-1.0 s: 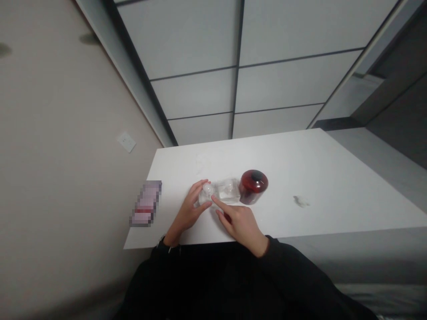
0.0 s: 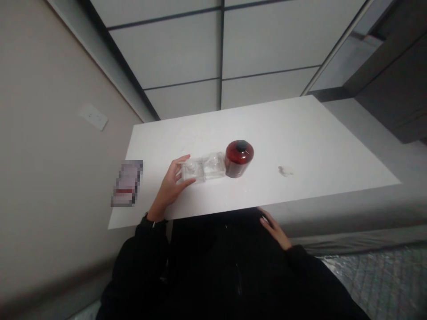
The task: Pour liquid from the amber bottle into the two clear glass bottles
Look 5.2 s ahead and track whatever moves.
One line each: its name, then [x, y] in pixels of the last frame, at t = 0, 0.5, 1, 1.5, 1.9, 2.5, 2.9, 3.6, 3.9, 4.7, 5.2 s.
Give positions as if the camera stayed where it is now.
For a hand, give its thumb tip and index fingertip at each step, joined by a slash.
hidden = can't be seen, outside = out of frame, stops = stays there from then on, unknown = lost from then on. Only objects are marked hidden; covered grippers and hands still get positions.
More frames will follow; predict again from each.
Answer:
white pump cap with tube: [191, 167] [191, 167] [191, 167] [191, 167] [191, 167] [191, 167] [186, 162] [180, 154] [180, 154] [169, 145] [185, 137]
left hand: [196, 179]/[189, 159] [195, 179]/[188, 161] [195, 178]/[186, 163] [196, 177]/[183, 147] [195, 176]/[180, 146] [191, 172]/[173, 144] [190, 164]/[177, 142] [185, 159]/[176, 148] [185, 158]/[180, 147] [173, 148]/[162, 135] [188, 135]/[187, 128]

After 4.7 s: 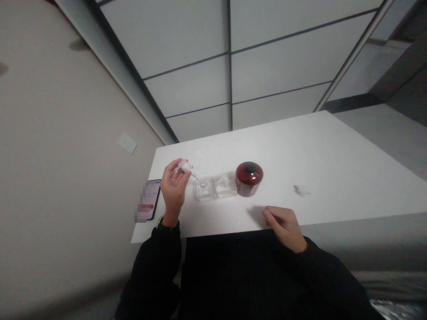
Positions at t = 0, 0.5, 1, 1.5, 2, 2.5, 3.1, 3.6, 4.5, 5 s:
white pump cap with tube: [186, 167] [200, 157] stops
left hand: [190, 171]/[181, 160] [203, 155]/[202, 149] [192, 177]/[189, 167] [195, 204]/[195, 191] [194, 205]/[195, 192] [194, 205]/[194, 191] [190, 206]/[187, 193] [223, 186]/[233, 171] [224, 188]/[229, 158] [224, 183]/[232, 156]
right hand: [262, 209]/[271, 228] [260, 207]/[267, 225] [248, 215]/[263, 228] [246, 210]/[257, 224] [245, 208]/[251, 220] [247, 208]/[252, 222] [242, 252]/[258, 266] [236, 212]/[229, 198] [230, 206]/[222, 191] [230, 205]/[222, 191]

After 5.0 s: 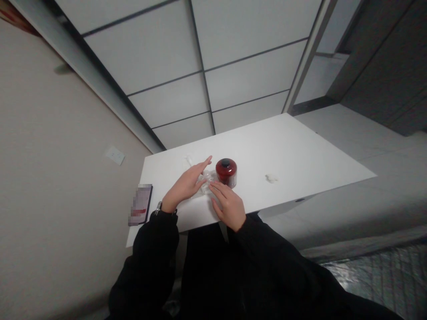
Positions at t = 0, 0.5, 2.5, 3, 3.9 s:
white pump cap with tube: [205, 176] [198, 166] [205, 171] [203, 169] [206, 173]
large white tissue: hidden hidden hidden [289, 168] [303, 210]
left hand: [207, 180]/[210, 156] [203, 169]/[202, 156] [209, 173]/[210, 162] [209, 173]/[209, 162] [287, 213]/[287, 195]

